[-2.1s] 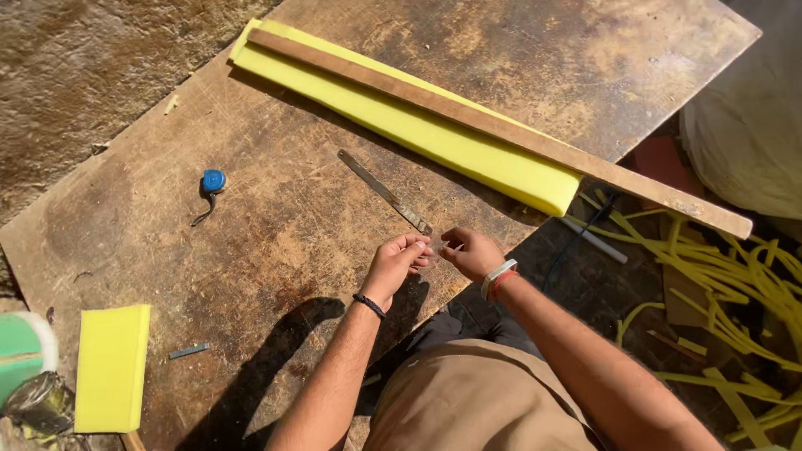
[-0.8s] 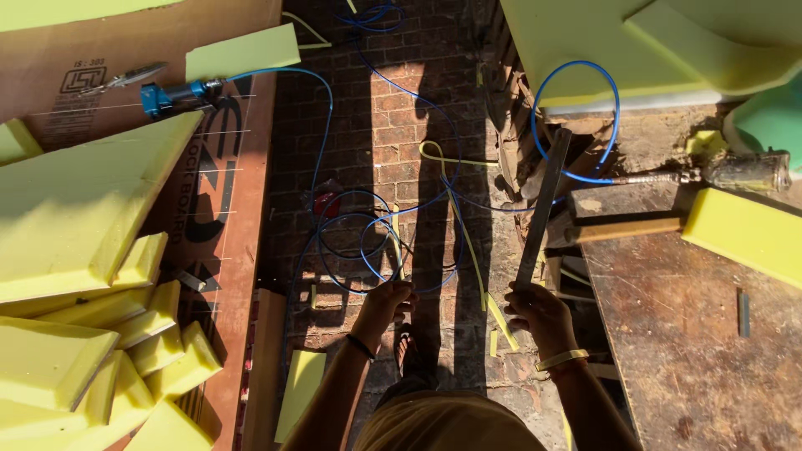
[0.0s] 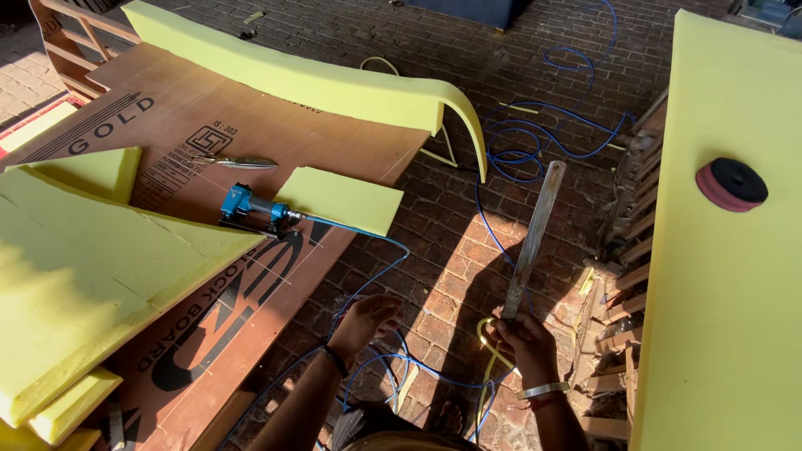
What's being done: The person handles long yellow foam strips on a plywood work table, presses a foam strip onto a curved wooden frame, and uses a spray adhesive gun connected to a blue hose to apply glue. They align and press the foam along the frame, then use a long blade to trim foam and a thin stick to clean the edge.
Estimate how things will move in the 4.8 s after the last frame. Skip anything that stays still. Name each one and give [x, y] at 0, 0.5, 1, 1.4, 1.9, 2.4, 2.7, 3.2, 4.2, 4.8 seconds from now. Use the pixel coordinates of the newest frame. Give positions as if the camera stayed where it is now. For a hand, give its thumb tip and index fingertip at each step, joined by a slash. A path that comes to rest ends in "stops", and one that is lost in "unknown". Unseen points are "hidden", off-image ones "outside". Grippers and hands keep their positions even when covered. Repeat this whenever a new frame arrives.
long metal blade: [534, 241] [562, 155] [483, 53] [416, 44] [422, 59] [428, 42] [419, 31] [410, 34] [423, 9] [421, 8]
flat rectangular yellow foam offcut: hidden hidden hidden hidden [442, 135] [437, 182] [437, 192] [419, 258] stops
left hand: [390, 305]/[398, 303] [449, 201]/[452, 202] [443, 133]/[444, 139] [432, 125]/[433, 135] [418, 129]/[421, 141] [418, 192]/[418, 202] [417, 174]/[411, 181] [404, 129]/[406, 133] [399, 133]/[400, 137] [403, 141]/[405, 145]
right hand: [502, 324]/[502, 320] [536, 237]/[535, 235] [515, 111]/[513, 109] [441, 43]/[436, 45] [422, 67]/[419, 68] [426, 31]/[422, 31] [401, 36]/[397, 38] [386, 44]/[384, 48] [383, 48]/[382, 52] [380, 49]/[378, 53]

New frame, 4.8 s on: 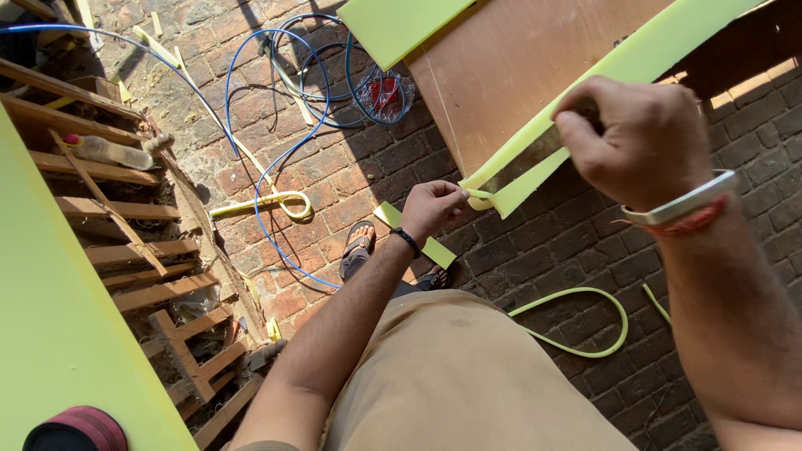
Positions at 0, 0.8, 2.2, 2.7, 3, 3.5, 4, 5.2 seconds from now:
long metal blade: [536, 150] [509, 152] outside outside outside outside outside outside
left hand: [465, 193]/[464, 198] [469, 176]/[465, 181] [350, 252]/[325, 234] [647, 117]/[654, 60] [727, 78]/[722, 13] outside outside outside
right hand: [566, 111]/[565, 112] [519, 103]/[520, 100] [605, 112]/[597, 103] [764, 167]/[755, 153] outside outside outside outside

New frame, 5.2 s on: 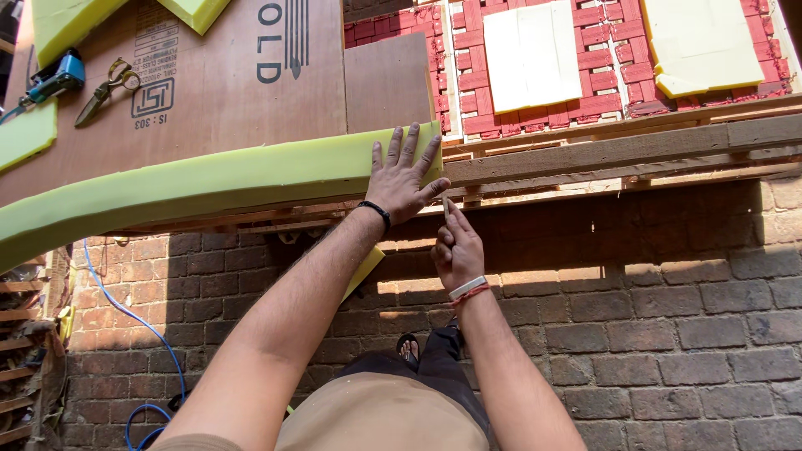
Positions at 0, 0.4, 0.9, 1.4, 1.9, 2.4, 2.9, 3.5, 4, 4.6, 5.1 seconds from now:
long metal blade: [444, 190] [451, 226] [487, 228] [446, 204] [410, 205] [396, 205] [387, 207] [358, 200] [326, 197] [265, 208] [252, 207]
long thin yellow foam trimming: hidden hidden hidden hidden hidden hidden hidden [395, 201] [368, 201] [300, 209] [264, 214]
left hand: [452, 186]/[440, 137] [453, 191]/[440, 126] [427, 180]/[424, 126] [413, 189]/[444, 165] [415, 196]/[446, 169] [420, 191]/[452, 167] [350, 200]/[380, 174] [285, 209]/[313, 183] [250, 201]/[274, 172] [218, 204]/[243, 177] [155, 216]/[178, 191]
right hand: [451, 219]/[444, 203] [468, 267]/[456, 249] [487, 282]/[476, 261] [384, 221]/[377, 218] [366, 214]/[353, 211] [358, 212]/[340, 209] [355, 215]/[341, 210] [307, 211]/[293, 208] [280, 210]/[264, 209] [224, 221]/[210, 218] [208, 225]/[192, 226]

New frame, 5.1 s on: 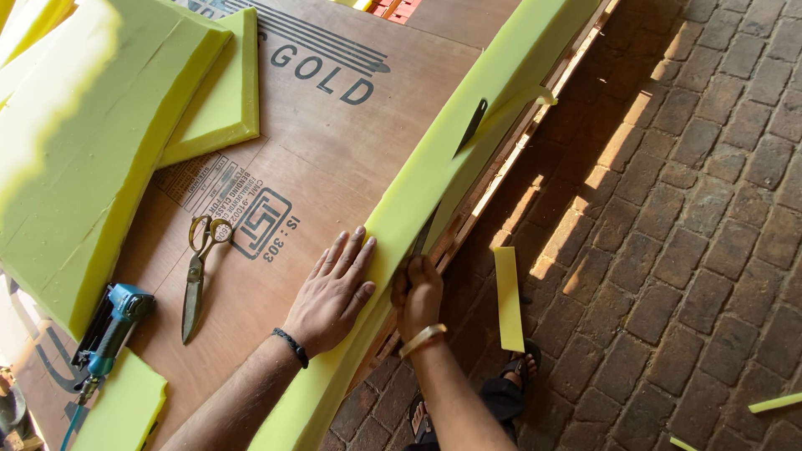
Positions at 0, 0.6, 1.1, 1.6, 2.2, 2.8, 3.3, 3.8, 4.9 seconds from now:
long metal blade: [446, 185] [385, 298] [364, 309] [320, 404] [303, 443] outside outside outside outside
long thin yellow foam trimming: [466, 175] [419, 263] [381, 308] [352, 361] [323, 419] outside outside outside outside
left hand: [373, 283]/[370, 237] [342, 349]/[341, 297] [289, 428]/[288, 374] [293, 422]/[295, 369] outside outside outside outside outside
right hand: [411, 266]/[399, 279] [360, 366]/[351, 358] [336, 396]/[327, 408] outside outside outside outside outside outside

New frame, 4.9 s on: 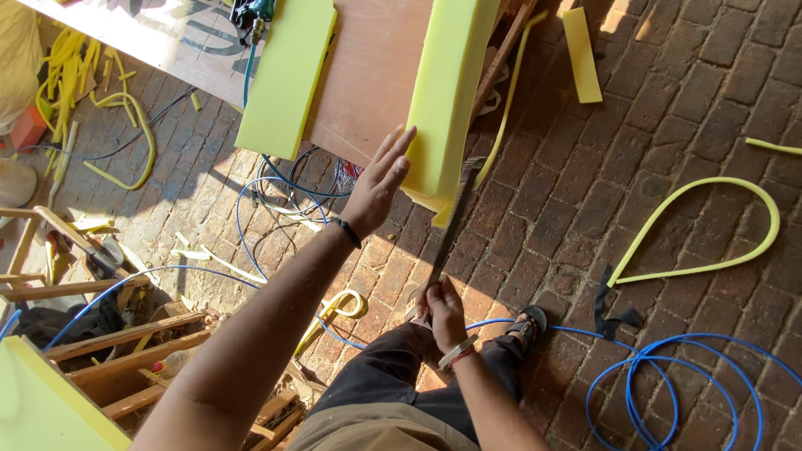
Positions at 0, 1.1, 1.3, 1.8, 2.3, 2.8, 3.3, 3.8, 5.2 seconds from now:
long metal blade: [452, 228] [523, 155] [508, 146] [438, 184] [456, 217] [455, 223] [445, 208] [445, 205] [446, 225]
left hand: [404, 159]/[411, 127] [410, 202]/[409, 184] [399, 203]/[401, 190] [434, 187]/[431, 178] [445, 192]/[446, 190] [439, 193]/[441, 191] [432, 192]/[433, 190] [421, 184]/[423, 186] [443, 203]/[443, 200]
right hand: [428, 274]/[418, 287] [523, 254]/[520, 257] [507, 260]/[508, 255] [462, 286]/[474, 283] [471, 302]/[483, 294] [469, 304]/[480, 299] [465, 297]/[474, 290] [474, 295]/[482, 297] [470, 294]/[476, 294]

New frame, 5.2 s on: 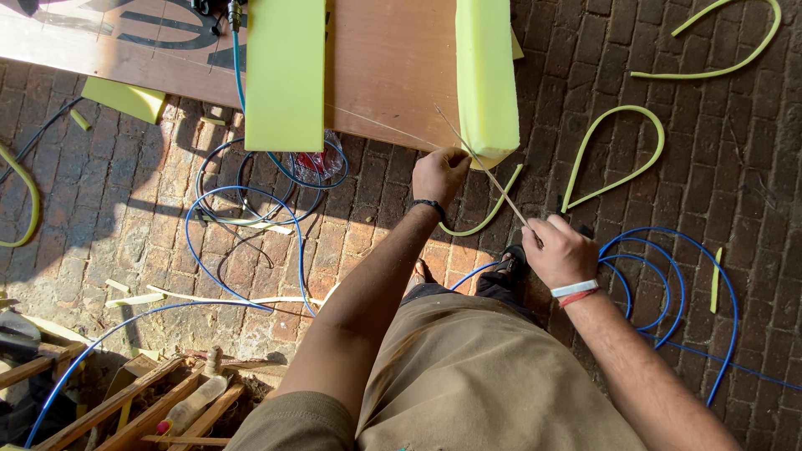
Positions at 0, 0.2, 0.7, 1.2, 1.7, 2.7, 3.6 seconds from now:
long metal blade: [486, 173] [482, 170] [495, 188] [500, 194] [482, 169] [492, 197] [485, 202]
left hand: [470, 156]/[466, 155] [469, 156]/[465, 157] [464, 164]/[458, 159] [461, 160]/[457, 162] [467, 159]/[462, 160] [456, 159]/[453, 161] [436, 151]/[433, 152]
right hand: [523, 224]/[528, 223] [522, 227]/[527, 227] [529, 238]/[534, 237] [535, 242]/[539, 239] [528, 221]/[531, 219] [524, 248]/[529, 247] [504, 244]/[510, 244]

